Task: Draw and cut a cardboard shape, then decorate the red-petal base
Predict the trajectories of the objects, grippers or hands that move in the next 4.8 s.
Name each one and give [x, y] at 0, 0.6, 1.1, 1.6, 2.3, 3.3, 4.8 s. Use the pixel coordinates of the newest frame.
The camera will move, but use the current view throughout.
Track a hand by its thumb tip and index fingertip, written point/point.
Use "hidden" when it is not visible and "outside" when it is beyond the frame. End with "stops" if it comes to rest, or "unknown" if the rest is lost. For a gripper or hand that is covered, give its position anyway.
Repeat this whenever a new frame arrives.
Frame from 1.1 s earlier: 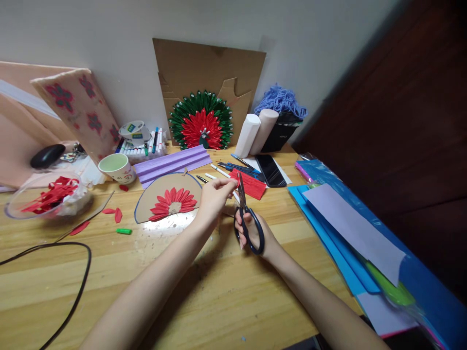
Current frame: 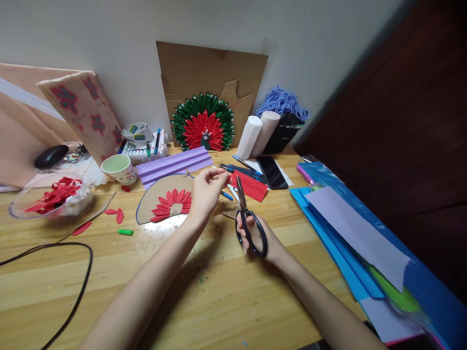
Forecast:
black-handled scissors: [247, 216] [264, 205] [254, 211] stops
small red paper petal: [229, 174] [231, 176] [242, 176] [205, 160] [201, 154] [201, 150] [203, 148]
left hand: [230, 173]/[226, 171] [235, 182]/[231, 177] [240, 179]/[241, 175] [206, 168]/[207, 159] [204, 159]/[203, 156] [201, 156]/[203, 147] [199, 158]/[206, 143]
right hand: [249, 216]/[237, 227] [261, 207]/[264, 207] [246, 183]/[247, 173] [208, 158]/[208, 158] [203, 160]/[204, 155] [206, 159]/[203, 152] [213, 156]/[210, 150]

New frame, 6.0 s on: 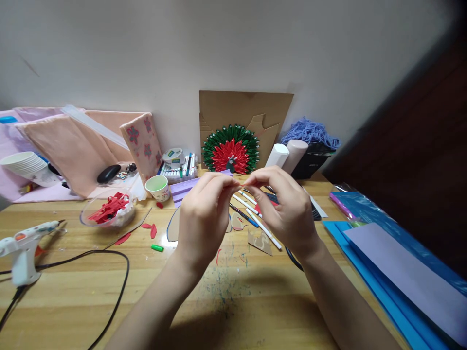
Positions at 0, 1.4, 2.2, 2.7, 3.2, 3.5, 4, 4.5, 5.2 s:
small red paper petal: [242, 185] [243, 192] [243, 192] [238, 197] [235, 200] [233, 202] [230, 189] [236, 194] [235, 198]
left hand: [234, 186]/[243, 188] [247, 196]/[248, 197] [246, 195]/[245, 196] [225, 184]/[221, 184] [225, 194]/[220, 202] [237, 196]/[231, 212] [228, 189]/[232, 195] [236, 194]/[234, 200] [232, 202]/[232, 203]
right hand: [252, 185]/[244, 188] [243, 186]/[243, 178] [245, 189]/[245, 187] [236, 223]/[241, 228] [236, 221]/[236, 223] [237, 201]/[234, 202] [235, 196]/[231, 197] [237, 197]/[240, 198] [235, 197]/[238, 200]

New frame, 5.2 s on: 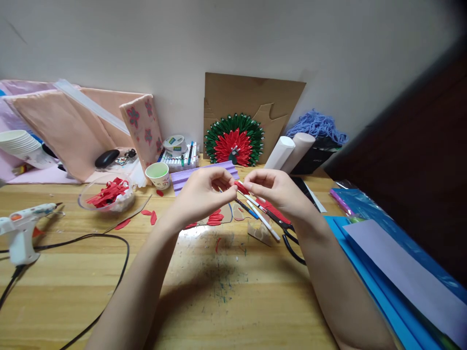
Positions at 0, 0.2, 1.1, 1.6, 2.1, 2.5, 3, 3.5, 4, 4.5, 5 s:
small red paper petal: [241, 187] [242, 182] [242, 178] [244, 184] [246, 187] [245, 181] [240, 180] [240, 179] [238, 178] [242, 174] [243, 175]
left hand: [238, 191]/[237, 192] [241, 189]/[238, 188] [250, 180]/[241, 185] [255, 197]/[244, 196] [253, 197]/[245, 200] [246, 187]/[240, 196] [238, 180]/[236, 189] [242, 185]/[240, 181] [239, 178]/[239, 175] [240, 176]/[242, 176] [241, 178]/[246, 175]
right hand: [241, 186]/[243, 190] [243, 182]/[246, 185] [244, 186]/[246, 188] [247, 182]/[247, 184] [245, 179]/[249, 184] [247, 175]/[251, 179] [244, 177]/[246, 175] [240, 184]/[239, 179] [242, 180]/[241, 175] [245, 176]/[245, 172] [245, 177]/[246, 175]

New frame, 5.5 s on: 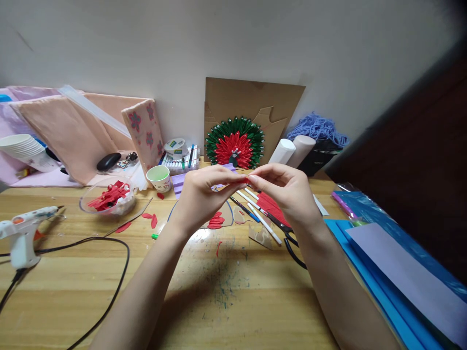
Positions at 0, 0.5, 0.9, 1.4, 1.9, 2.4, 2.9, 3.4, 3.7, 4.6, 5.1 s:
small red paper petal: [246, 180] [248, 179] [247, 180] [245, 177] [218, 199] [216, 214] [218, 209] [217, 211] [215, 215] [215, 214] [216, 211]
left hand: [247, 185]/[252, 180] [244, 183]/[252, 179] [243, 182]/[253, 177] [238, 178]/[245, 169] [220, 178]/[217, 146] [198, 165]/[195, 144] [196, 163]/[194, 146] [195, 163]/[195, 152] [196, 161]/[194, 150] [195, 161]/[193, 152] [163, 152]/[174, 153]
right hand: [248, 179]/[250, 177] [249, 177]/[250, 177] [250, 181]/[250, 175] [249, 179]/[246, 174] [220, 200]/[219, 199] [214, 215]/[212, 217] [218, 209]/[216, 211] [216, 215]/[214, 217] [213, 218]/[211, 220] [212, 217]/[212, 219] [218, 208]/[215, 211]

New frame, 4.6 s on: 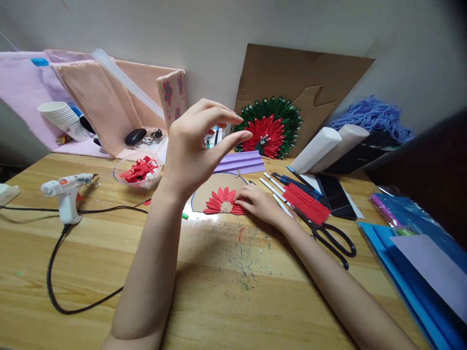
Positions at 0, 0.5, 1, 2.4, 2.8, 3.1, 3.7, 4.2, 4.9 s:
small curved cardboard cutout: [263, 206] [263, 206] [263, 206] [240, 203] [224, 206] stops
left hand: [250, 134]/[244, 124] [218, 118]/[224, 124] [162, 204]/[163, 208] [204, 222]/[208, 225] [202, 226]/[207, 228] [201, 225]/[206, 227] [222, 232]/[227, 215] [227, 231]/[229, 210] [225, 230]/[227, 209]
right hand: [237, 201]/[235, 204] [243, 194]/[240, 196] [268, 180]/[263, 180] [241, 200]/[241, 198] [222, 202]/[218, 199] [221, 200]/[218, 197] [222, 199]/[219, 196] [223, 195]/[221, 193] [250, 212]/[246, 212]

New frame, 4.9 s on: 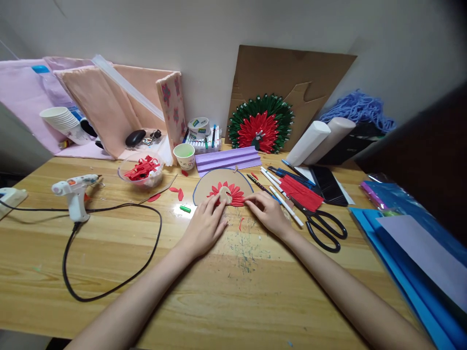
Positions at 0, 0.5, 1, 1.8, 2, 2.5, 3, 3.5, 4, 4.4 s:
left hand: [226, 220]/[227, 201] [226, 207]/[230, 181] [228, 204]/[231, 186] [228, 205]/[229, 191] [227, 206]/[230, 192] [216, 183]/[217, 177] [212, 201]/[214, 185] [217, 208]/[211, 207] [201, 188]/[198, 192] [147, 159]/[146, 152]

